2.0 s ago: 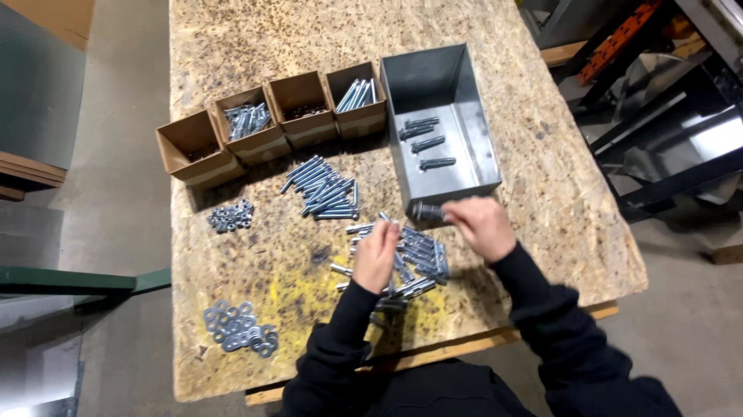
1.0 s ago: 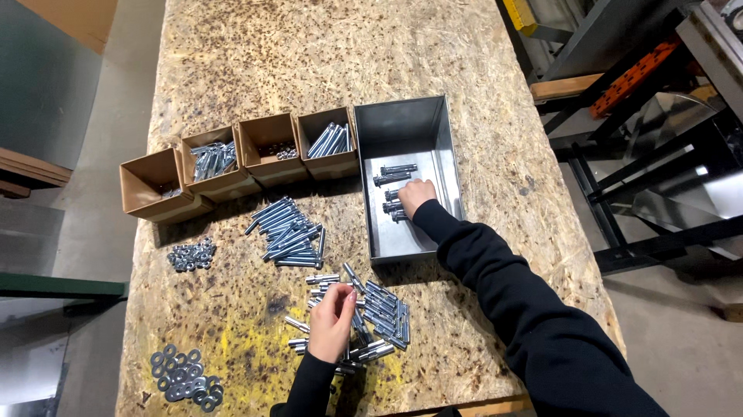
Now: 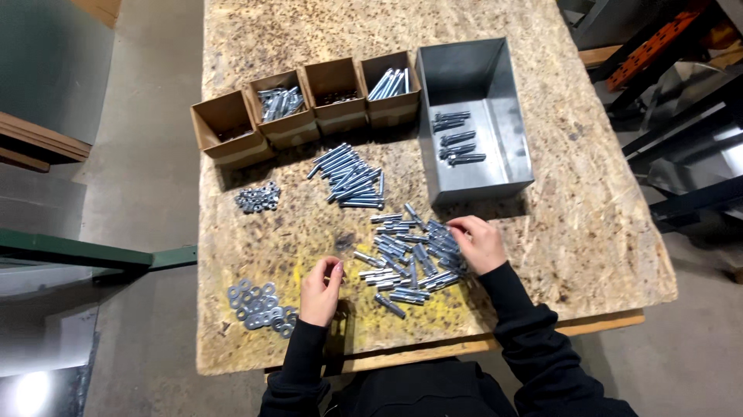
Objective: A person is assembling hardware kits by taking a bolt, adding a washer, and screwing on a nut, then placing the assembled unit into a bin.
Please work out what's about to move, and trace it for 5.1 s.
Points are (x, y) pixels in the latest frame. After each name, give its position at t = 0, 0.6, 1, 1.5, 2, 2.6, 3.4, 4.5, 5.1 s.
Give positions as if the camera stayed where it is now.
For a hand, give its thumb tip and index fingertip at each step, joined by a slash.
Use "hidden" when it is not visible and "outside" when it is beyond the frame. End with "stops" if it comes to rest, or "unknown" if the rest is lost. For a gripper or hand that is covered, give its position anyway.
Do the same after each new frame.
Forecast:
long steel bolt: hidden hidden (344, 184) (334, 184) (362, 255) (415, 264) (416, 269) (405, 272) (409, 271)
left hand: (338, 266)/(341, 264) (319, 224)/(317, 215) (334, 202)/(328, 197) (322, 195)/(318, 192) (346, 257)/(349, 256) (360, 254)/(365, 256) (363, 265)/(353, 255) (357, 274)/(352, 262) (364, 273)/(361, 263)
right hand: (451, 228)/(448, 223) (389, 210)/(388, 206) (394, 211)/(392, 206) (386, 223)/(384, 219) (379, 258)/(373, 245) (434, 268)/(428, 261) (437, 269)/(427, 265) (429, 270)/(419, 266) (434, 269)/(426, 265)

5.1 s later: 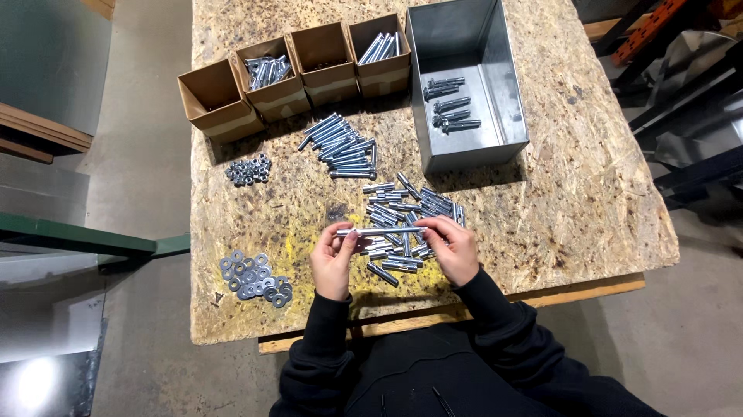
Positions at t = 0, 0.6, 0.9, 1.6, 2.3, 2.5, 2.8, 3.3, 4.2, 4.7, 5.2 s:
long steel bolt: (398, 231) (384, 244) (374, 239) (377, 242) (366, 248) (362, 240) (373, 233) (354, 217) (350, 196) (369, 204) (386, 230)
steel anchor sleeve: (358, 233) (389, 244) (381, 239) (384, 242) (373, 247) (368, 239) (377, 233) (360, 216) (357, 196) (375, 204) (389, 230)
flat steel washer: hidden hidden hidden (269, 299) (293, 267) (324, 241) (348, 236) (341, 219) (343, 197) (361, 204) (370, 232)
steel hex nut: hidden hidden hidden hidden hidden hidden hidden hidden hidden (303, 193) (356, 231)
left hand: (352, 233)/(350, 225) (383, 246)/(380, 236) (325, 233)/(333, 230) (284, 306)/(275, 298) (298, 270)/(292, 265) (324, 244)/(322, 241) (347, 239)/(346, 237) (349, 230)/(325, 205) (269, 178)/(262, 170) (307, 196)/(301, 188) (363, 237)/(356, 223)
right hand: (424, 227)/(415, 223) (396, 244)/(384, 235) (394, 237)/(383, 234) (390, 246)/(384, 239) (376, 250)/(368, 243) (371, 243)/(364, 234) (384, 235)/(376, 228) (365, 217)/(358, 211) (359, 198)/(352, 193) (381, 206)/(373, 199) (400, 232)/(392, 225)

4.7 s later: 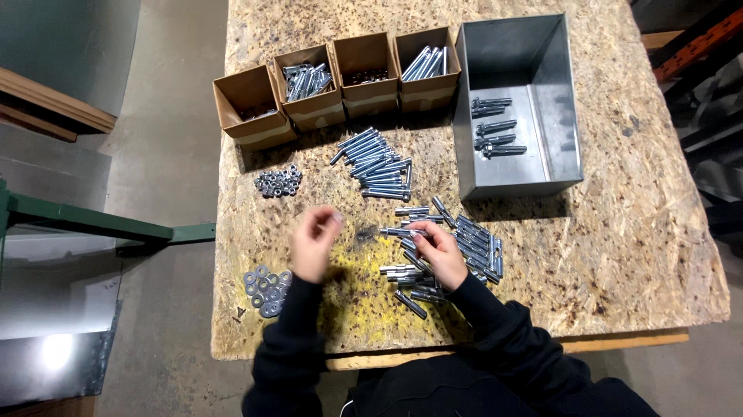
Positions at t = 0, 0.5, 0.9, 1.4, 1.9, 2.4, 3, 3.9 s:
long steel bolt: (404, 232) (423, 267) (425, 283) (420, 286) (417, 287) stops
steel anchor sleeve: (410, 233) (427, 268) (428, 283) (423, 285) (420, 286) stops
flat steel washer: (396, 232) (407, 268) (406, 285) (403, 290) (397, 290) stops
steel hex nut: (337, 217) (395, 271) (397, 286) (394, 287) (388, 288) stops
left hand: (340, 220)/(335, 211) (402, 277)/(396, 262) (400, 290)/(394, 276) (394, 287)/(393, 286) (389, 286)/(390, 301) (389, 285)/(389, 298) (389, 283)/(391, 293) (383, 280)/(386, 308)
right hand: (416, 236)/(408, 227) (439, 272)/(430, 262) (435, 283)/(426, 273) (435, 285)/(424, 277) (431, 287)/(421, 279) stops

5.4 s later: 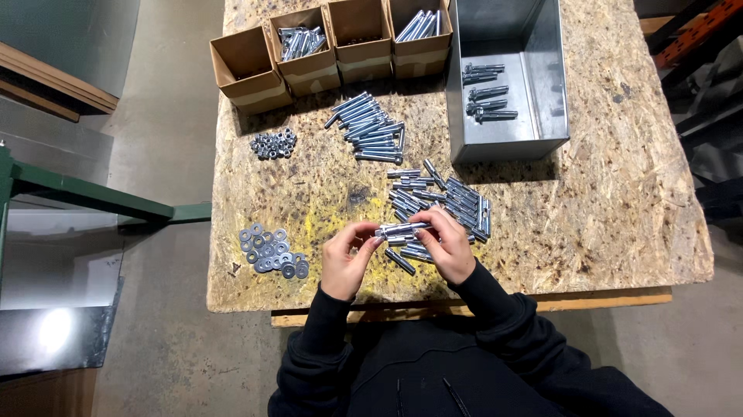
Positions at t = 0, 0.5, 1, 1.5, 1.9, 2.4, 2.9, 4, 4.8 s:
left hand: (381, 238)/(378, 226) (379, 236)/(377, 229) (385, 240)/(381, 230) (381, 238)/(379, 233) (384, 239)/(380, 227) (377, 234)/(377, 228) (377, 236)/(377, 232) (377, 232)/(379, 228) (381, 234)/(369, 207)

